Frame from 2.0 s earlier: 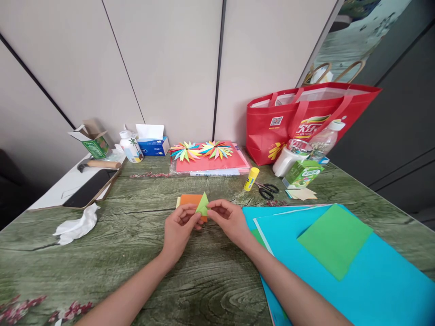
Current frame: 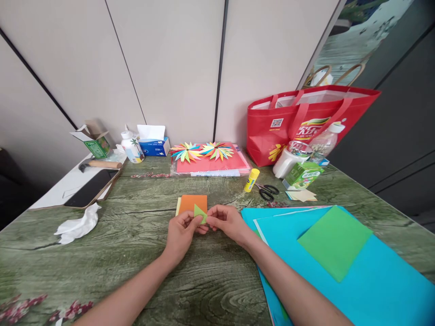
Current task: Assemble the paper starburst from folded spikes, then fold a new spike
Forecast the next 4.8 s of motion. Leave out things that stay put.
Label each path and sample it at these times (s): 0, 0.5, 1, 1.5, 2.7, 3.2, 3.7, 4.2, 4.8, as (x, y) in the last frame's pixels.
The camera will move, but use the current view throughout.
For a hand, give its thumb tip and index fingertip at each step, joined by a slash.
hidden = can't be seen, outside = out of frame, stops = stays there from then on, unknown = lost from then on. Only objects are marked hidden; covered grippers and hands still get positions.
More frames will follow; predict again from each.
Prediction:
small folded green paper triangle: (200, 214) (201, 217) (200, 213) (199, 214) (203, 221) (203, 222) (203, 223) (205, 220) (207, 223)
right hand: (205, 219)/(208, 219) (203, 223)/(210, 225) (206, 220)/(203, 218) (207, 220)/(207, 217) (207, 214)/(211, 225) (205, 217)/(209, 230) (205, 218)/(212, 230) (208, 219)/(208, 220) (209, 220)/(209, 223)

